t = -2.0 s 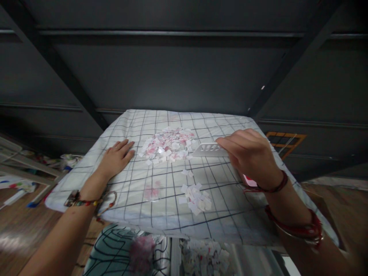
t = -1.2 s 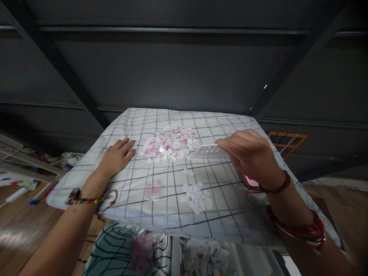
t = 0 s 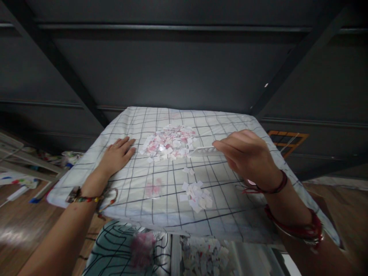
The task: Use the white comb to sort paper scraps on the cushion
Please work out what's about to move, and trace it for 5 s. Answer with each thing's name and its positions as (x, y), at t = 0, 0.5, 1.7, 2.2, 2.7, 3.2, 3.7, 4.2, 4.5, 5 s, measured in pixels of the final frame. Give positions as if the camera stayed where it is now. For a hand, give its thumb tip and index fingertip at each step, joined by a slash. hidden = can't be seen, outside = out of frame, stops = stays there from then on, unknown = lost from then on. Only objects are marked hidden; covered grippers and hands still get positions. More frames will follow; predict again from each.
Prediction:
white comb: (208, 150) (210, 150) (213, 157) (208, 157) (204, 161) (220, 143) (221, 148) (216, 150) (210, 156) (210, 156)
right hand: (227, 145)/(212, 150) (228, 144)/(215, 149) (231, 146)/(218, 153) (224, 148)/(213, 154) (224, 151)/(212, 159) (240, 138)/(226, 141) (236, 139)/(229, 146) (233, 144)/(223, 148) (227, 148)/(220, 155) (227, 149)/(217, 153)

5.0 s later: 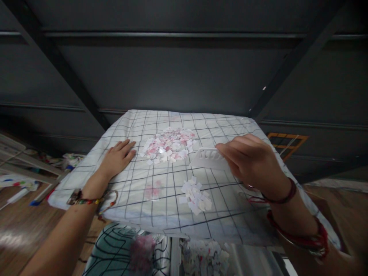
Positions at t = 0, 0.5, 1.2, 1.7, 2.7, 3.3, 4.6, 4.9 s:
white comb: (209, 158) (206, 155) (197, 157) (195, 158) (182, 170) (184, 173) (198, 151) (194, 150)
right hand: (226, 151)/(217, 154) (221, 149)/(214, 153) (211, 152)/(202, 157) (213, 154)/(202, 157) (195, 172)/(185, 175) (201, 175)/(191, 177) (213, 146)/(202, 149) (211, 144)/(198, 149)

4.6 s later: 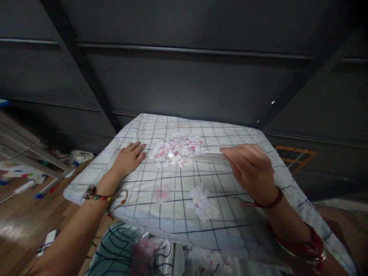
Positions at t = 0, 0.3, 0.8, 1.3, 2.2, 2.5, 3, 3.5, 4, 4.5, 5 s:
white comb: (212, 157) (206, 156) (205, 157) (216, 154) (228, 162) (227, 163) (226, 164) (224, 163) (223, 163) (223, 164) (227, 161)
right hand: (227, 154)/(217, 156) (224, 152)/(211, 156) (223, 154)/(210, 158) (235, 150)/(223, 152) (246, 153)/(235, 156) (244, 154)/(234, 159) (243, 154)/(234, 158) (242, 154)/(233, 159) (241, 154)/(232, 158) (239, 155)/(231, 159) (246, 152)/(234, 157)

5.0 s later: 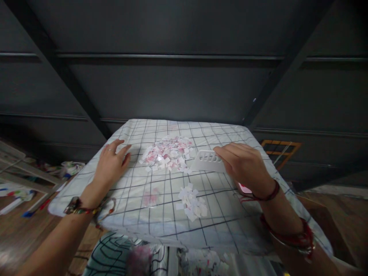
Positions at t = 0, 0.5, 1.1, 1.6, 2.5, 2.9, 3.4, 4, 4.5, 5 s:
white comb: (208, 161) (206, 160) (206, 159) (205, 159) (197, 162) (192, 164) (201, 167) (204, 164) (208, 164) (203, 162)
left hand: (129, 154)/(132, 147) (184, 174)/(187, 171) (185, 177)/(187, 173) (185, 177)/(188, 174) (134, 148)/(136, 147) (132, 152)/(134, 149) (133, 154)/(134, 150) stops
right hand: (224, 151)/(215, 156) (224, 150)/(215, 156) (223, 150)/(214, 155) (223, 150)/(213, 155) (218, 157)/(203, 159) (214, 158)/(202, 161) (217, 159)/(207, 163) (217, 158)/(210, 161) (219, 155)/(213, 158) (216, 156)/(208, 159)

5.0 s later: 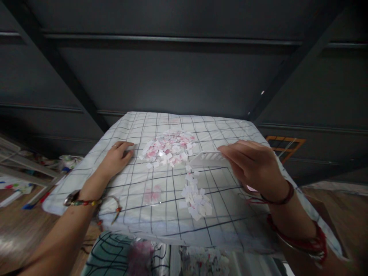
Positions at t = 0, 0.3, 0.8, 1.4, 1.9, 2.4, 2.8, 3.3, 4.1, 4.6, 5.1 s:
white comb: (210, 159) (211, 165) (204, 162) (213, 155) (209, 156) (206, 167) (203, 168) (195, 174) (198, 173) (198, 174) (203, 167)
left hand: (132, 151)/(134, 146) (133, 151)/(134, 147) (133, 151)/(134, 148) (133, 151)/(134, 148) (131, 152)/(133, 148) (129, 160)/(129, 152) (129, 165)/(128, 154) stops
right hand: (227, 153)/(216, 156) (226, 155)/(217, 159) (225, 156)/(210, 158) (234, 152)/(214, 153) (229, 151)/(216, 156) (228, 170)/(216, 172) (228, 172)/(217, 178) (222, 178)/(206, 181) (223, 175)/(205, 177) (222, 176)/(205, 175) (228, 169)/(211, 168)

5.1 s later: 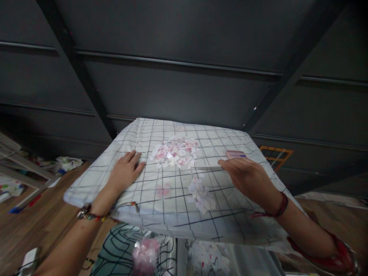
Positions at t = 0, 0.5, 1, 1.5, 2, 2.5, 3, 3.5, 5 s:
white comb: (210, 166) (211, 170) (209, 173) (198, 169) (195, 172) (198, 174) (201, 178) (191, 179) (182, 193)
right hand: (231, 167)/(216, 166) (234, 172)/(216, 173) (231, 169)/(219, 174) (219, 168)/(208, 173) (216, 169)/(204, 176) (218, 173)/(203, 176) (228, 175)/(209, 178) (212, 179)/(201, 187) (219, 190)/(196, 191)

